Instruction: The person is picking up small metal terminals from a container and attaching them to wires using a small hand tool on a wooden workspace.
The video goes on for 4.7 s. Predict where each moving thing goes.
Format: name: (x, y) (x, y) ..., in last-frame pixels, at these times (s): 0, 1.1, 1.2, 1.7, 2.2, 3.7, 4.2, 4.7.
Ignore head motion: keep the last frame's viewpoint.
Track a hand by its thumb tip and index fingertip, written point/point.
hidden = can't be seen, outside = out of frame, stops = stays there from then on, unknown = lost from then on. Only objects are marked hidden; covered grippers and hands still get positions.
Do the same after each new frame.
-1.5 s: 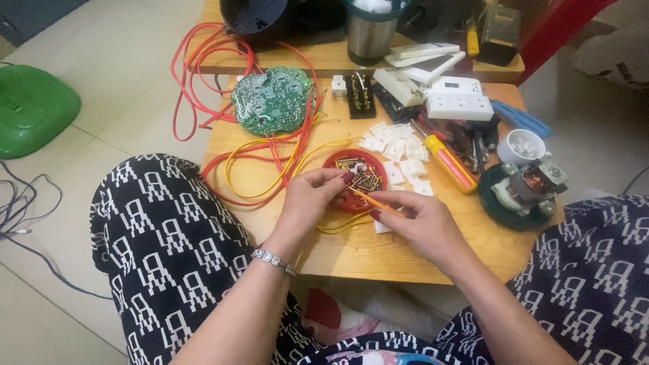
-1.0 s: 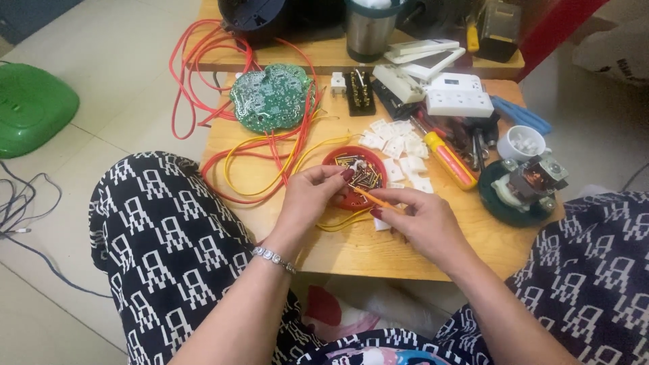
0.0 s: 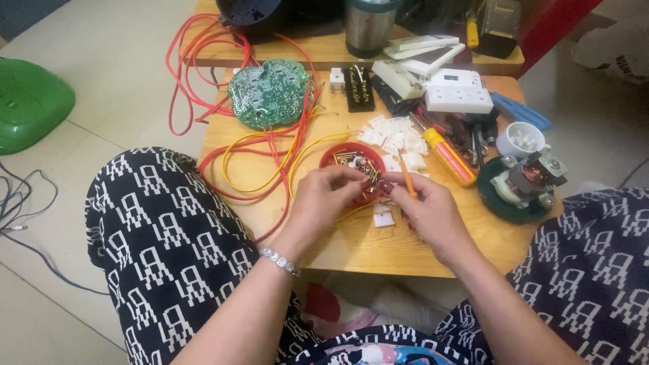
small metal terminal pin: (373, 182) (380, 189) (380, 189) (379, 181) (382, 183) (381, 186) (381, 182) (388, 180)
left hand: (366, 191)/(371, 180) (383, 209)/(372, 186) (383, 204)/(372, 185) (374, 190)/(372, 174) (369, 187)/(376, 175) stops
right hand: (387, 190)/(385, 180) (390, 187)/(391, 195) (392, 185)/(392, 194) (388, 181)/(389, 196) (387, 183)/(390, 201) (387, 184)/(390, 203) (387, 183)/(386, 185) (401, 181)/(398, 183)

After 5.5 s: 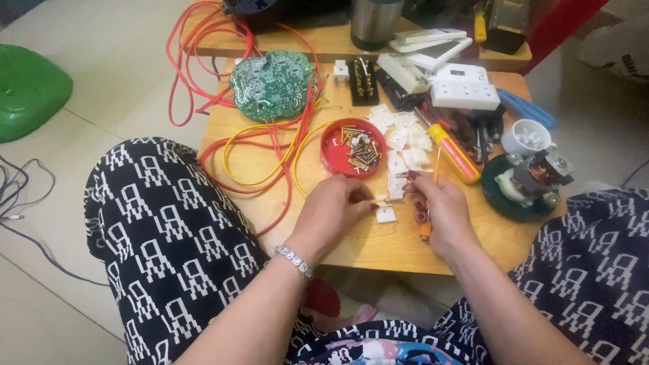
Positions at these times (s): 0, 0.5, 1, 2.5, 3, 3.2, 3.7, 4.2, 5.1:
small orange screwdriver: (433, 185) (433, 185) (428, 185) (421, 185) stops
small metal terminal pin: (404, 175) (402, 178) (398, 179) (389, 183) (387, 186) (385, 186) (382, 187) (380, 188) (383, 183)
left hand: (371, 212)/(370, 203) (376, 211)/(370, 207) (371, 189)/(372, 188) (371, 191)/(372, 192) (369, 195)/(372, 194) (371, 194)/(374, 190) (365, 195)/(373, 196) (365, 190)/(373, 190) (368, 191)/(374, 184)
right hand: (413, 175)/(411, 180) (413, 177)/(412, 182) (407, 178)/(405, 182) (399, 182)/(397, 185) (396, 182)/(393, 187) stops

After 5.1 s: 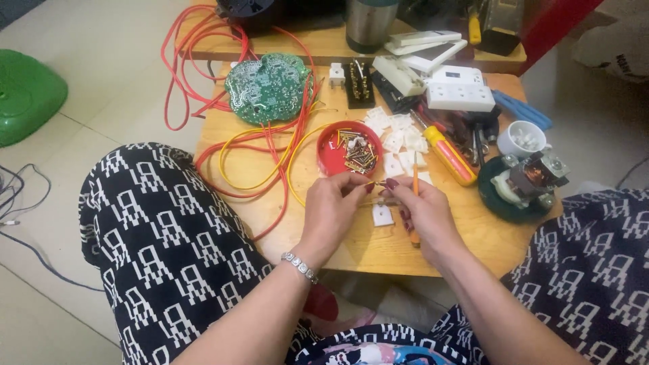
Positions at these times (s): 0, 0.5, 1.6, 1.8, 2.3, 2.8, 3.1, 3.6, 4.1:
small orange screwdriver: (416, 188) (418, 187) (412, 189) (412, 188) (383, 197) (377, 197) stops
small metal terminal pin: (380, 185) (381, 184) (376, 186) (377, 187) (349, 170) stops
left hand: (366, 192)/(371, 186) (365, 192)/(373, 184) (366, 186)/(374, 193) (366, 192)/(373, 195) (347, 175)/(355, 175) stops
right hand: (391, 184)/(386, 189) (394, 182)/(389, 186) (385, 185)/(381, 186) (383, 186)/(381, 185) (381, 208)/(373, 186) (373, 208)/(368, 186) (372, 207)/(369, 182) (372, 209)/(370, 184) (375, 200)/(369, 190)

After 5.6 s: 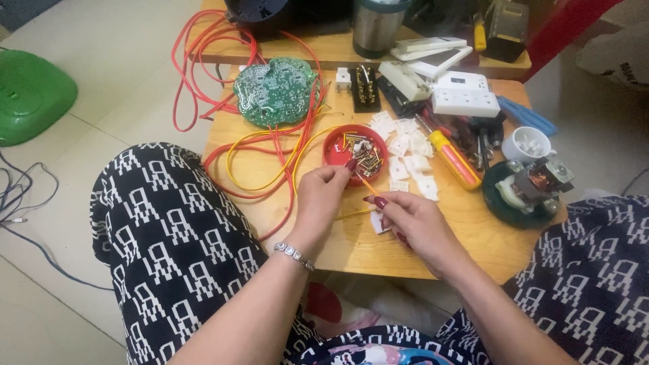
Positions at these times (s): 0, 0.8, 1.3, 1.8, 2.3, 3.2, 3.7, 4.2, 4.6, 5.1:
small orange screwdriver: (378, 198) (384, 198) (386, 198) (389, 200) (392, 204) (391, 200) (391, 202) (393, 203) (391, 201) (394, 208)
small metal terminal pin: (355, 171) (359, 174) (358, 177) (361, 179) stops
right hand: (382, 202)/(372, 203) (390, 199)/(379, 196) (387, 211)/(382, 197) (394, 200)/(379, 200) (399, 197)/(383, 204) (386, 214)/(386, 203) (397, 205)/(384, 209) (397, 193)/(383, 210) (392, 208)/(384, 198) (397, 199)/(376, 204)

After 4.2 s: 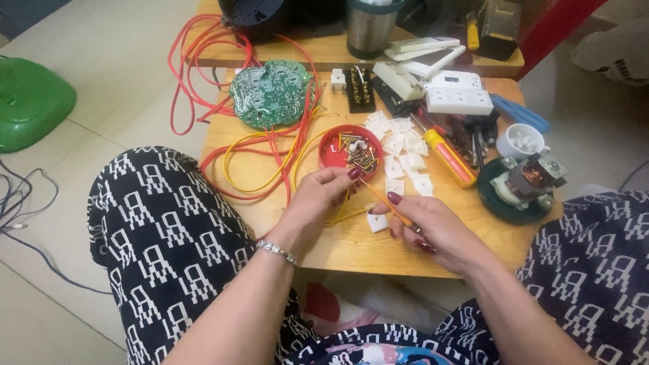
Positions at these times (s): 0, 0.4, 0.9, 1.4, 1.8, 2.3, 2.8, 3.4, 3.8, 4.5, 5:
small orange screwdriver: (387, 203) (385, 201) (388, 208) (386, 206) (382, 205) (413, 179) (421, 181) (419, 183) (420, 184) (416, 185) (383, 186)
small metal terminal pin: (358, 178) (357, 180) (360, 182) (360, 182) (355, 179) (386, 190) (392, 189) (391, 189) (391, 190) (387, 190) (343, 167)
left hand: (355, 175)/(357, 177) (355, 177)/(353, 177) (357, 176)/(357, 178) (359, 177)/(358, 179) (353, 173)/(354, 177) (376, 193)/(373, 192) (380, 201)/(381, 192) (372, 209)/(375, 196) (370, 208)/(374, 198) (371, 198)/(380, 195) (341, 169)/(350, 173)
right hand: (391, 193)/(378, 211) (386, 208)/(379, 198) (391, 199)/(370, 205) (395, 202)/(371, 205) (384, 193)/(367, 204) (390, 187)/(390, 184) (398, 181)/(399, 185) (398, 184)/(399, 190) (400, 185)/(401, 193) (395, 182)/(394, 191) (382, 195)/(377, 183)

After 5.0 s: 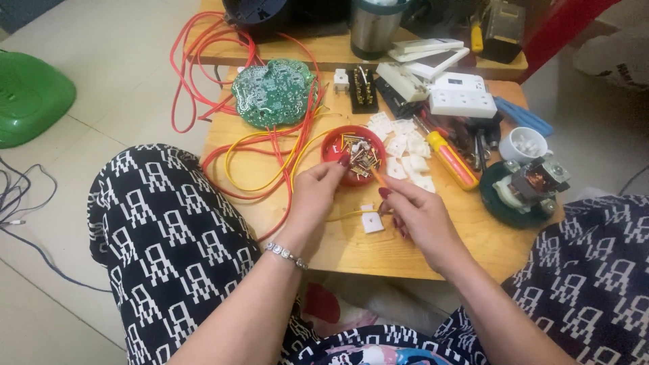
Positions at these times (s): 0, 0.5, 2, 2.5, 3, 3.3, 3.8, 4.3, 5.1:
small orange screwdriver: (386, 188) (384, 196) (377, 198) (378, 197) (381, 197) (382, 197) (380, 200) (380, 199) (408, 189)
small metal terminal pin: (347, 167) (351, 168) (353, 172) (352, 173) (350, 171) (355, 174) (357, 177) (357, 176) (381, 192)
left hand: (345, 169)/(354, 174) (353, 166)/(357, 168) (350, 172)/(355, 175) (348, 170)/(354, 175) (346, 170)/(352, 176) (351, 176)/(356, 176) (357, 176)/(361, 180) (355, 172)/(357, 173) (374, 195)/(376, 191)
right hand: (386, 196)/(380, 184) (380, 202)/(376, 184) (381, 199)/(371, 187) (373, 207)/(371, 186) (374, 210)/(368, 184) (382, 199)/(371, 213) (380, 206)/(371, 207) (379, 208)/(376, 198) (387, 190)/(386, 191)

